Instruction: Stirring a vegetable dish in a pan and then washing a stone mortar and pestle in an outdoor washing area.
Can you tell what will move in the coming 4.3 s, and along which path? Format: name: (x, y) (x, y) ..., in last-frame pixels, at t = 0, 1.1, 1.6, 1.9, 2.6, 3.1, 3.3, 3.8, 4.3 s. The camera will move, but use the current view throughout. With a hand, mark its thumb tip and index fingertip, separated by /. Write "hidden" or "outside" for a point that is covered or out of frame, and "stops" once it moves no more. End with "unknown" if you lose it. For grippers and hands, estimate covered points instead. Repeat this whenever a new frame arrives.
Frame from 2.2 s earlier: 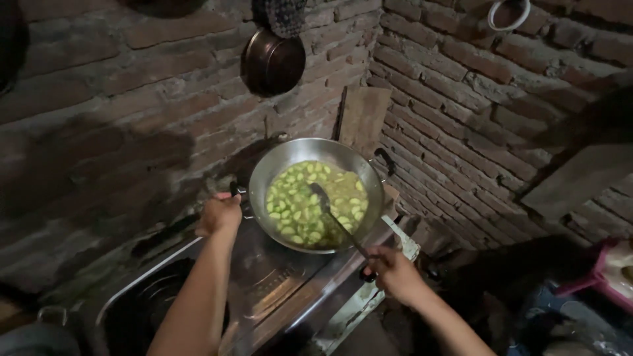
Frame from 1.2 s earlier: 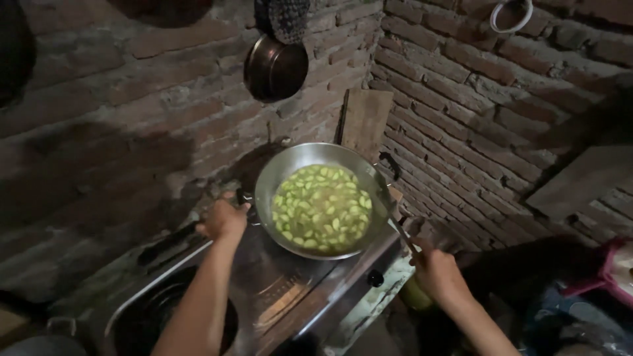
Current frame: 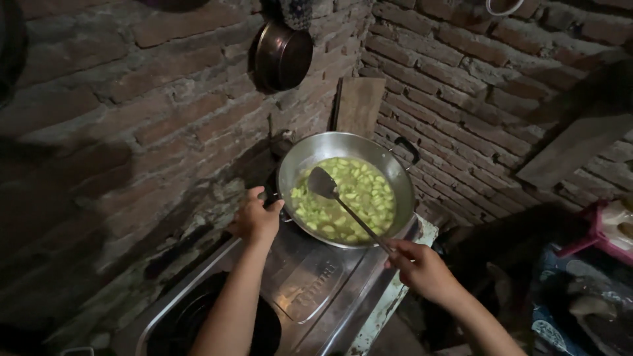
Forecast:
long metal spatula: (354, 216) (384, 171) (340, 194) (366, 220) (393, 248) (364, 204) (366, 209) (368, 220) (395, 198)
left hand: (282, 204)/(260, 190) (281, 202)/(262, 177) (280, 203)/(263, 178) (280, 202)/(258, 181) (278, 202)/(262, 192) stops
right hand: (392, 256)/(383, 245) (417, 188)/(410, 180) (389, 226)/(375, 213) (445, 256)/(426, 228) (454, 278)/(432, 258) (397, 245)/(393, 231) (404, 254)/(397, 235) (405, 250)/(392, 241) (424, 243)/(417, 227)

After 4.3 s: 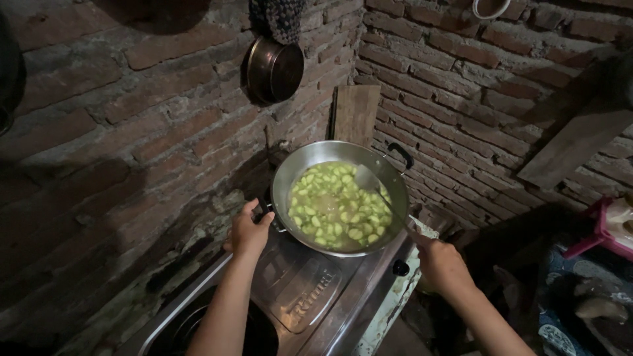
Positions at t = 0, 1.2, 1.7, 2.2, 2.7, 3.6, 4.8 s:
long metal spatula: (391, 208) (401, 212) (403, 194) (373, 204) (368, 227) (395, 229) (363, 229)
left hand: (272, 215)/(256, 202) (272, 216)/(254, 189) (274, 216)/(251, 188) (268, 210)/(259, 202) (276, 209)/(253, 194) stops
right hand: (421, 252)/(414, 236) (424, 248)/(422, 234) (429, 227)/(418, 209) (406, 230)/(395, 219) (411, 260)/(396, 244) (425, 264)/(417, 247) (416, 273)/(398, 252)

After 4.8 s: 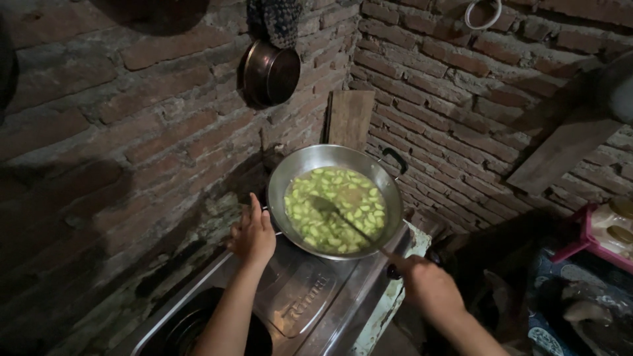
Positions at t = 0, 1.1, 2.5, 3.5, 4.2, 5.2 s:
long metal spatula: (358, 230) (351, 212) (404, 219) (346, 230) (370, 217) (340, 213)
right hand: (410, 275)/(392, 253) (391, 237)/(381, 230) (430, 267)/(439, 265) (391, 276)/(377, 256) (414, 259)/(414, 253) (375, 234)/(365, 227)

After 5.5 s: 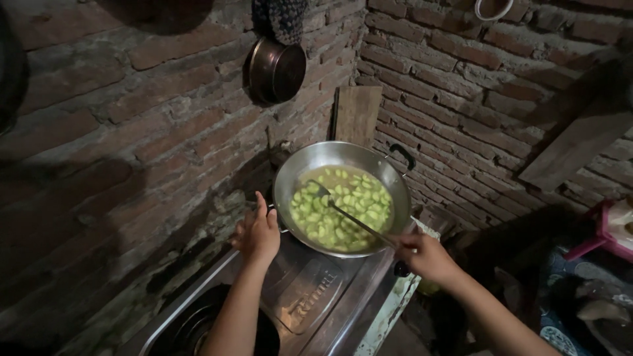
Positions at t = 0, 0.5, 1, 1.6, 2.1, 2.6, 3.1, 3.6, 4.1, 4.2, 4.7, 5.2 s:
long metal spatula: (356, 221) (358, 239) (418, 214) (379, 227) (356, 228) (361, 235) (403, 194) (363, 206) (356, 223) (359, 228) (417, 220) (387, 232)
right hand: (399, 252)/(386, 238) (405, 275)/(391, 261) (445, 249)/(450, 247) (412, 260)/(404, 249) (408, 271)/(390, 250) (404, 275)/(392, 258) (435, 227)/(434, 223) (388, 226)/(381, 224) (397, 252)/(389, 251) (408, 261)/(395, 246) (444, 253)/(440, 245) (415, 257)/(411, 252)

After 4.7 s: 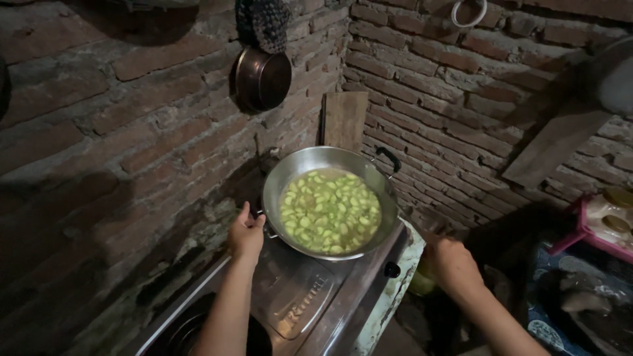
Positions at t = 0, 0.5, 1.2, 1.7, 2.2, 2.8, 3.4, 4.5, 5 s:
long metal spatula: (404, 218) (376, 231) (337, 232) (377, 202) (366, 184) (337, 206) (414, 246) (352, 221) (390, 204)
right hand: (430, 248)/(427, 240) (403, 254)/(400, 249) (386, 266)/(370, 250) (408, 222)/(400, 212) (393, 209)/(389, 197) (383, 228)/(370, 219) (495, 270)/(474, 251) (393, 255)/(387, 241) (422, 241)/(421, 231)

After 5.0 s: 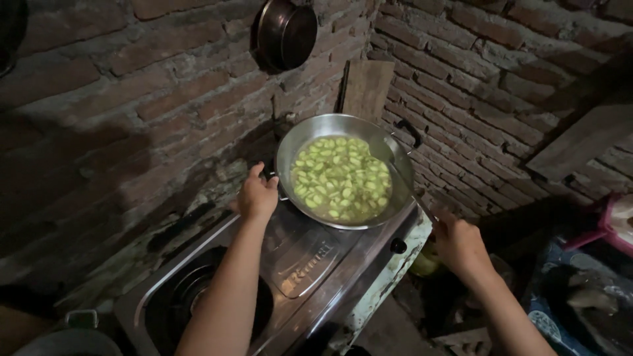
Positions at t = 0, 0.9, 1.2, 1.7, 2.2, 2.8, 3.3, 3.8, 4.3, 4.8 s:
long metal spatula: (408, 186) (372, 197) (359, 200) (368, 196) (400, 162) (347, 177) (347, 204) (378, 199) (381, 201) (388, 194)
left hand: (277, 181)/(261, 165) (270, 178)/(256, 165) (269, 178)/(256, 164) (267, 179)/(253, 166) (267, 182)/(252, 171) (267, 182)/(254, 173) (265, 181)/(253, 171) stops
right hand: (436, 227)/(437, 216) (400, 225)/(391, 223) (400, 233)/(392, 223) (409, 231)/(400, 218) (425, 184)/(415, 171) (387, 199)/(375, 193) (399, 232)/(388, 224) (421, 236)/(411, 221) (413, 227)/(406, 220) (420, 225)/(413, 213)

